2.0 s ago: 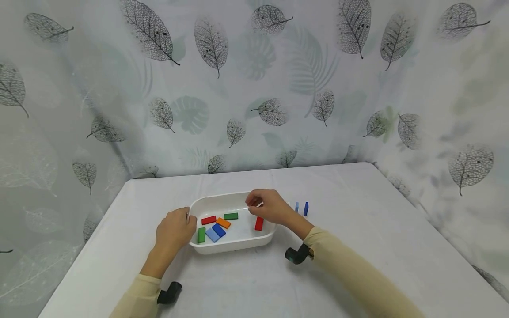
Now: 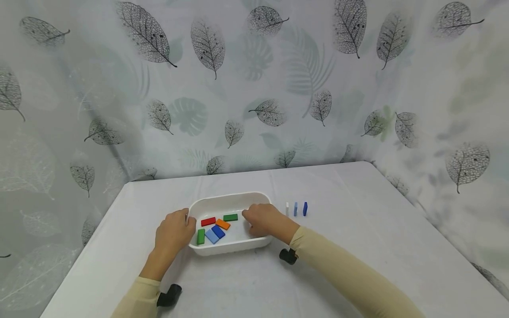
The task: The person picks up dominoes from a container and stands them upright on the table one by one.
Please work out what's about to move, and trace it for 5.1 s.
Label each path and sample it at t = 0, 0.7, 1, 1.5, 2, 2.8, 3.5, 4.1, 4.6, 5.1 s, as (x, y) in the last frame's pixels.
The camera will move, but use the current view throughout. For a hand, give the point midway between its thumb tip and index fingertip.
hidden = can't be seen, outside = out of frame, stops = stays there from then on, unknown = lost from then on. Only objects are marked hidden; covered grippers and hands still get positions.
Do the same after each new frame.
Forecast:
red domino: hidden hidden hidden (251, 212) (258, 199) (277, 192) (295, 189) (307, 189) (315, 195) (314, 204)
right hand: (252, 226) (250, 222) (249, 220) (248, 215) (255, 200) (277, 190) (296, 185) (310, 186) (317, 191) (317, 200)

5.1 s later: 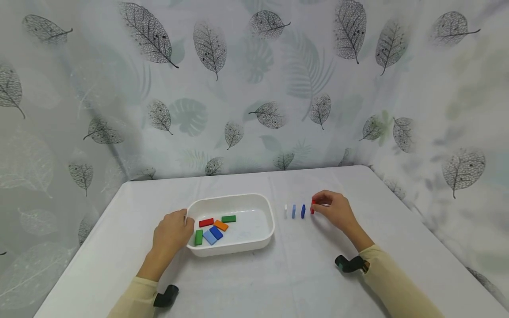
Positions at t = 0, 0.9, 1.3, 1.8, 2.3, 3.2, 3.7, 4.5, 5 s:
right hand: (315, 203) (315, 206) (315, 206) (308, 193) (270, 196) (238, 208) (228, 212) (226, 220) (228, 224)

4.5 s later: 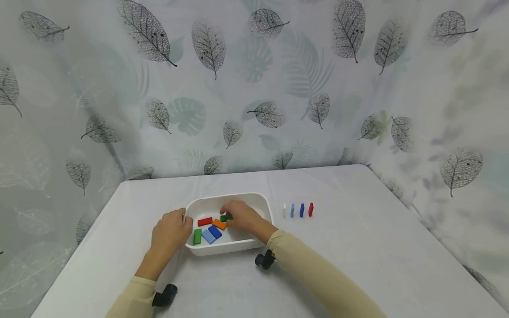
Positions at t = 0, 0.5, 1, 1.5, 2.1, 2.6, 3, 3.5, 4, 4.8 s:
green domino: (227, 218) (228, 221) (228, 218) (226, 211) (234, 205) (244, 201) (258, 198) (271, 200) (279, 204) (283, 217)
right hand: (225, 219) (227, 223) (229, 222) (226, 214) (234, 205) (246, 199) (260, 195) (272, 197) (281, 202) (285, 216)

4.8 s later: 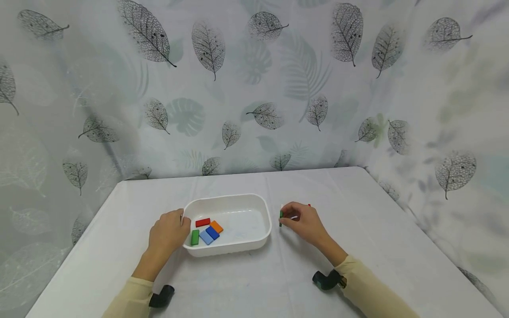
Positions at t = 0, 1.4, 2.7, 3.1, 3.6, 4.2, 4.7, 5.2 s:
right hand: (282, 217) (285, 222) (239, 214) (225, 220) (219, 224) stops

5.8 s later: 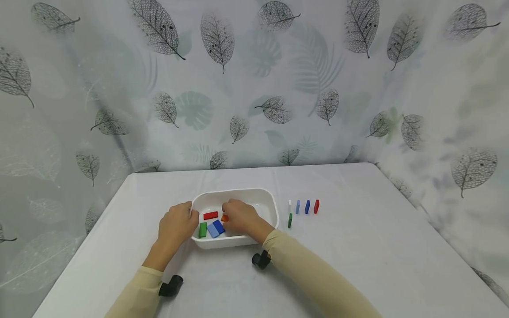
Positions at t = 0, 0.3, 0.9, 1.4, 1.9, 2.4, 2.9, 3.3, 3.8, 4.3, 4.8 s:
orange domino: (224, 218) (225, 218) (226, 213) (228, 207) (235, 204) (240, 202) (250, 198) (259, 196) (271, 195) (278, 196) (287, 197)
right hand: (227, 220) (230, 221) (226, 217) (226, 210) (234, 206) (240, 203) (251, 199) (259, 197) (272, 195) (279, 196) (288, 195)

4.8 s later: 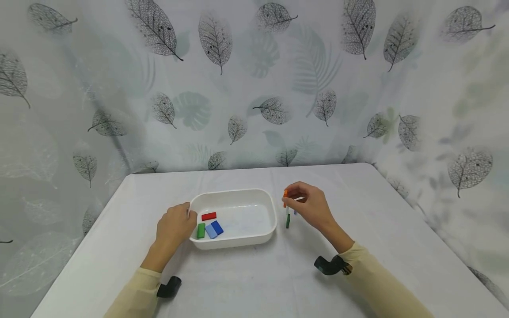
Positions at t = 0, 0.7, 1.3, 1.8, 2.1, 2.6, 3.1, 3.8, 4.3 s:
orange domino: (285, 198) (295, 201) (297, 207) (296, 214) (296, 215) (297, 217) (298, 218) (297, 221) hidden
right hand: (286, 196) (295, 201) (298, 206) (297, 214) (297, 215) (298, 218) (298, 220) (294, 206) (257, 214)

